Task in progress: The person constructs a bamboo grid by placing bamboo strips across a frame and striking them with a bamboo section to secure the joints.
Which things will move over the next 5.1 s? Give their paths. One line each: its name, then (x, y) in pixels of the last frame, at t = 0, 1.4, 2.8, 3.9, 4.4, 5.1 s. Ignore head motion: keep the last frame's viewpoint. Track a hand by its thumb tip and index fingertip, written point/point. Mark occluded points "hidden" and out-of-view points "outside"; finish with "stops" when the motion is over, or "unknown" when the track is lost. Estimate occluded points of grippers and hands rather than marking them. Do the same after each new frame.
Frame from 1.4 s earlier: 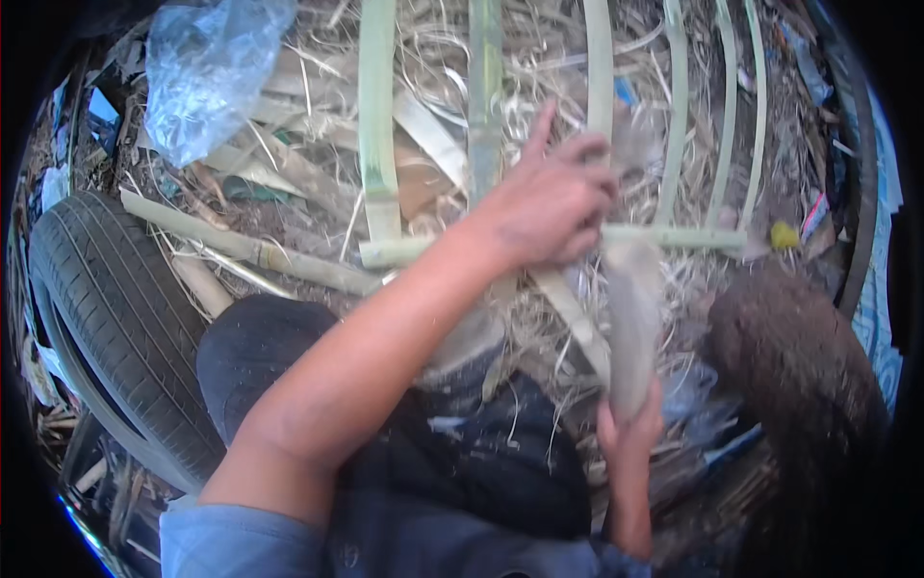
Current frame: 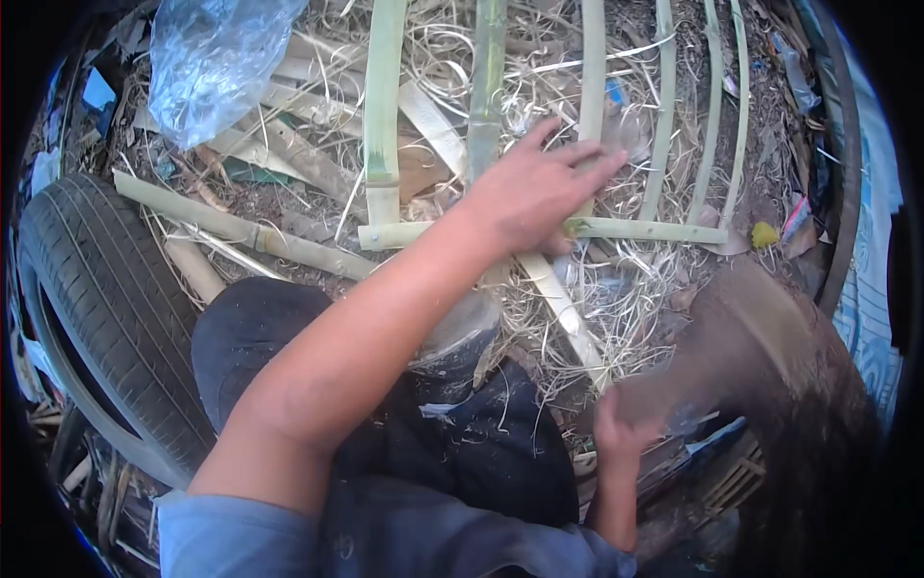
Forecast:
thick bamboo section: (693, 361) (654, 349) (630, 236) (637, 238) (642, 284) (599, 324)
left hand: (562, 242)/(621, 151) (536, 239)/(595, 168) (528, 233)/(598, 176) (533, 237)/(601, 170) stops
right hand: (597, 387)/(633, 358) (601, 403)/(621, 395) (611, 289)/(585, 239) (610, 287)/(588, 247) (602, 383)/(630, 353) (587, 417)/(624, 392)

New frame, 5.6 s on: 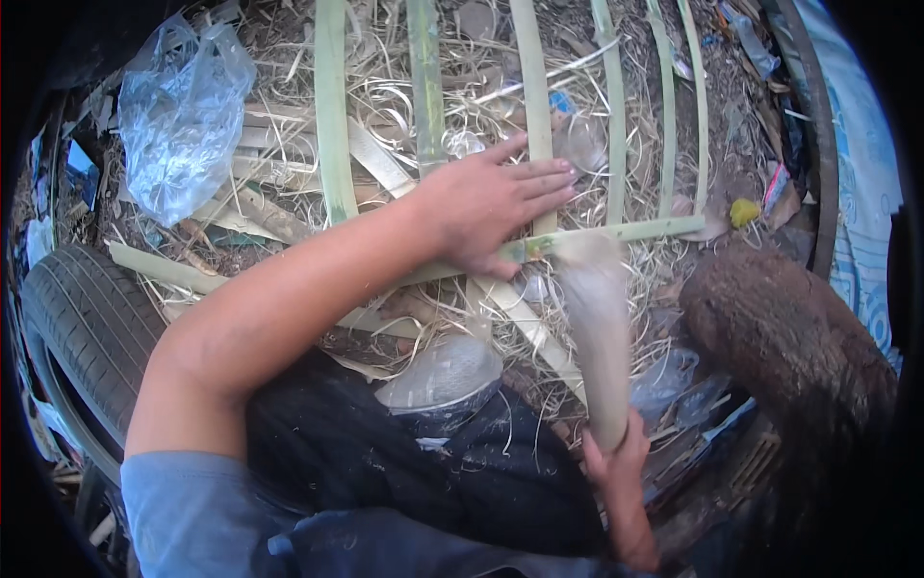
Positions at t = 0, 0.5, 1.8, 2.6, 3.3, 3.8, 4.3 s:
thick bamboo section: (599, 344) (656, 348) (598, 331) (607, 322) (666, 342) (623, 335) (672, 347)
bamboo grid frame: (534, 87) (540, 79) (536, 76) (532, 64) (539, 69) (538, 82) (533, 68)
left hand: (525, 255)/(577, 173) (515, 257)/(576, 180) (515, 257)/(564, 181) (521, 259)/(565, 179) (525, 254)/(568, 173) (518, 258)/(569, 179) (501, 245)/(502, 213)
right hand: (584, 431)/(617, 404) (591, 429)/(625, 402) (587, 418)/(611, 393) (584, 410)/(613, 387) (584, 413)/(609, 389) (576, 420)/(607, 401) (627, 392)/(651, 385)

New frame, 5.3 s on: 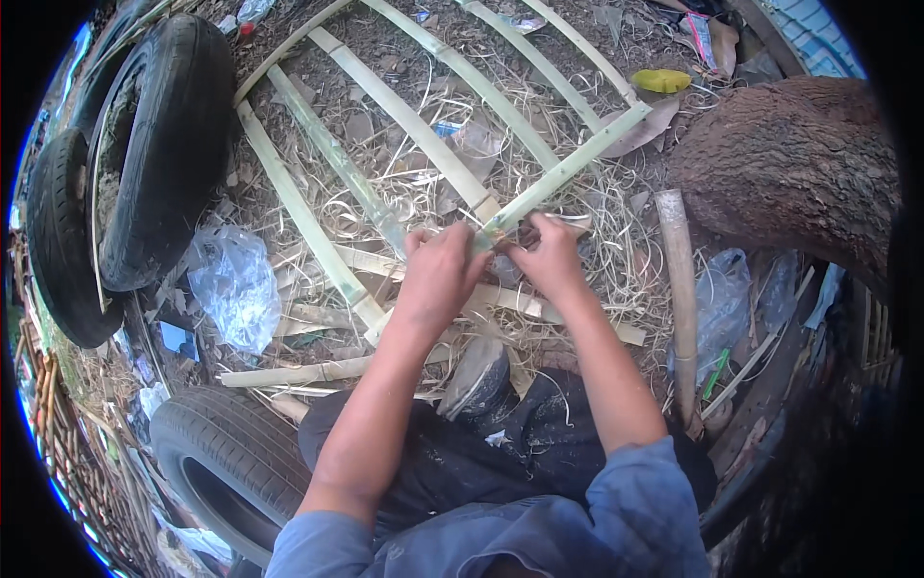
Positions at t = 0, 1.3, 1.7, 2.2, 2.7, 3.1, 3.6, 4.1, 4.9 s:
thick bamboo section: (683, 303) (683, 303) (683, 303) (683, 303) (683, 303) (683, 303) (683, 303) (692, 285) (605, 268)
long pale bamboo strip: (488, 293) (486, 294) (487, 315) (492, 332) (500, 332) stops
left hand: (483, 257)/(469, 241) (443, 300)/(450, 201) (443, 298)/(449, 199) (492, 276)/(471, 178) (513, 255)/(491, 188) (515, 250)/(492, 189) stops
right hand: (500, 243)/(515, 219) (514, 308)/(522, 262) (591, 355)/(584, 328) (490, 329)/(490, 299) (519, 260)/(505, 207) (525, 265)/(499, 218) (541, 264)/(518, 217) (684, 349)/(707, 329) (646, 354)/(662, 311)

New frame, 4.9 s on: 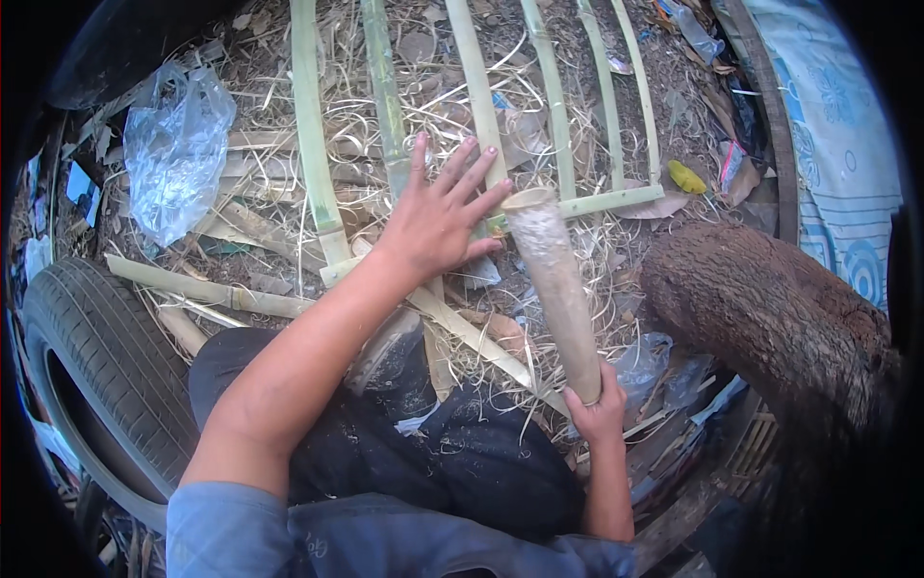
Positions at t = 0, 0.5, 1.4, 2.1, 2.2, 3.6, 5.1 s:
thick bamboo section: (560, 301) (572, 307) (576, 319) (558, 312) (562, 311) (582, 310) (594, 311)
right hand: (564, 390)/(591, 358) (570, 393)/(599, 360) (558, 407)/(586, 375) (549, 410)/(581, 379) (552, 409)/(582, 378) (564, 411)/(592, 380) (569, 405)/(602, 377)

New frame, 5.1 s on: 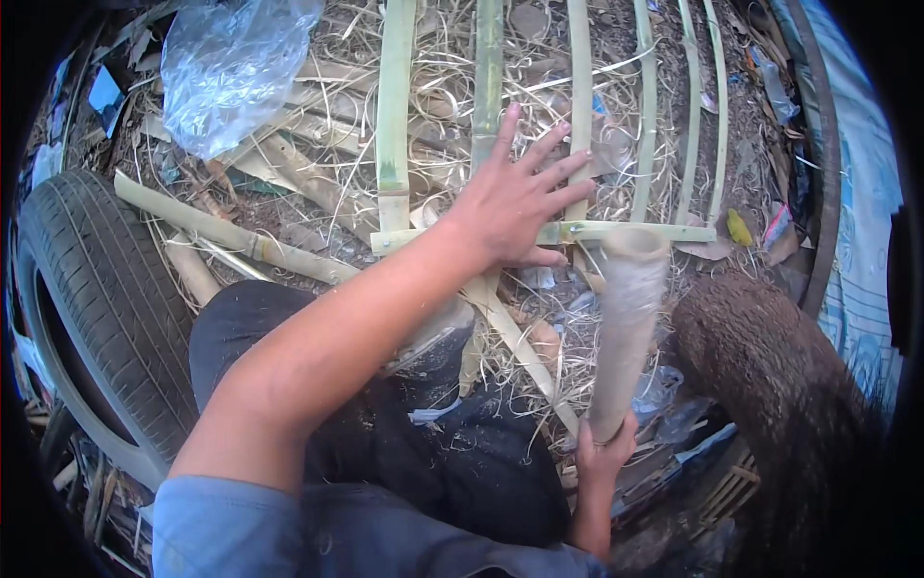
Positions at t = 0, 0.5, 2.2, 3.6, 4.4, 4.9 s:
thick bamboo section: (625, 335) (625, 369) hidden (617, 380) stops
bamboo grid frame: (580, 79) (588, 70) (688, 140) (588, 93) (598, 76) (648, 124)
left hand: (561, 248)/(590, 187) (524, 238)/(536, 211) (570, 212)/(631, 102) (493, 235)/(560, 192) (546, 234)/(578, 201) (556, 254)/(607, 198)
right hand: (583, 422)/(620, 403) (593, 412)/(617, 405) (592, 230)/(630, 186) (541, 250)/(558, 229) (560, 223)/(586, 221) (510, 267)/(544, 241)

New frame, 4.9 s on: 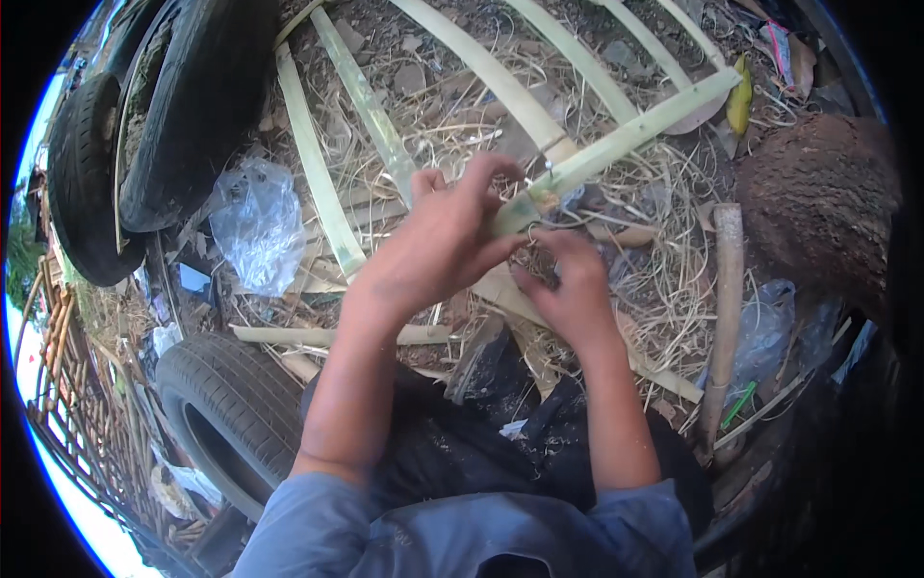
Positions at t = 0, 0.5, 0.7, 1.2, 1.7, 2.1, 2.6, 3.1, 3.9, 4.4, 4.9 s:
thick bamboo section: (725, 325) (725, 325) (725, 325) (725, 325) (725, 325) (725, 325) (725, 325) (725, 325) (725, 325) (725, 325) (723, 355)
bamboo grid frame: (498, 84) (470, 50) (397, 31) (466, 67) (484, 88) (475, 89) (475, 85) (476, 83) (477, 90) (479, 94) (479, 86)
long pale bamboo strip: (527, 303) (590, 312) (611, 258) (730, 332) (716, 318) stops
tan bamboo strip: (534, 351) (539, 340) (600, 313) (704, 333) (683, 337) stops
left hand: (517, 242)/(514, 169) (508, 235)/(482, 140) (499, 232)/(467, 149) (553, 230)/(545, 191) (544, 227)/(530, 183) (529, 229)/(510, 179) (546, 232)/(532, 161) (540, 238)/(557, 170) (533, 237)/(548, 176) (528, 226)/(549, 173) (536, 229)/(554, 173)
right hand: (522, 270)/(540, 231) (490, 275)/(504, 234) (584, 256)/(602, 220) (752, 282)/(784, 260) (561, 225)/(579, 200) (536, 220)/(562, 194) (544, 222)/(567, 192) (556, 223)/(578, 193) (558, 229)/(578, 201) (698, 358)/(725, 335) (703, 400)/(723, 368)

